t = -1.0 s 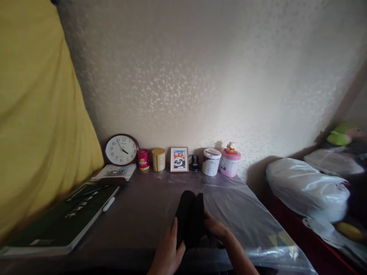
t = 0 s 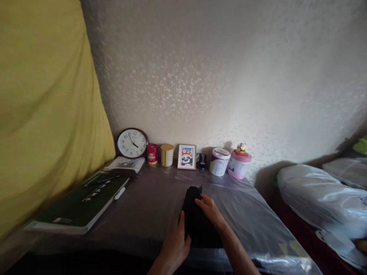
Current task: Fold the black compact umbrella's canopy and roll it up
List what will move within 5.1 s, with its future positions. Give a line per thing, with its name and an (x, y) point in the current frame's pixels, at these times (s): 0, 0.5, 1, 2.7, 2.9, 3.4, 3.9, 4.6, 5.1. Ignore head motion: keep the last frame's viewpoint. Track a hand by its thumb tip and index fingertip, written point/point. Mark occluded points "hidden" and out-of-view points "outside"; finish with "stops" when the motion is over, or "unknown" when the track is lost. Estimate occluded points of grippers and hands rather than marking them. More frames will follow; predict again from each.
left hand: (187, 235)/(182, 212) (184, 236)/(181, 216) (186, 241)/(189, 223) (182, 238)/(183, 214) (183, 239)/(183, 215) (178, 251)/(182, 215) (177, 251)/(182, 216) (178, 246)/(174, 213) (181, 231)/(182, 229)
right hand: (196, 200)/(195, 199) (184, 200)/(184, 199) (181, 200)/(179, 208) (214, 194)/(212, 200) (213, 202)/(210, 208) (206, 209)/(208, 208) (193, 198)/(193, 201) (184, 197)/(182, 203) (182, 199)/(179, 205)

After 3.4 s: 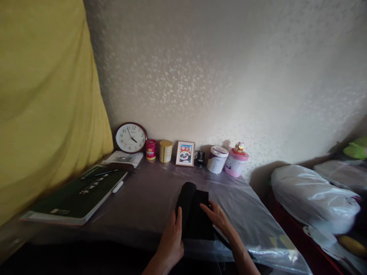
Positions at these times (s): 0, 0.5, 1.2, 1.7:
left hand: (175, 242)/(180, 209) (175, 243)/(179, 210) (176, 238)/(172, 207) (178, 224)/(179, 223)
right hand: (203, 205)/(205, 204) (191, 194)/(191, 196) (182, 192)/(180, 198) (180, 194)/(178, 200)

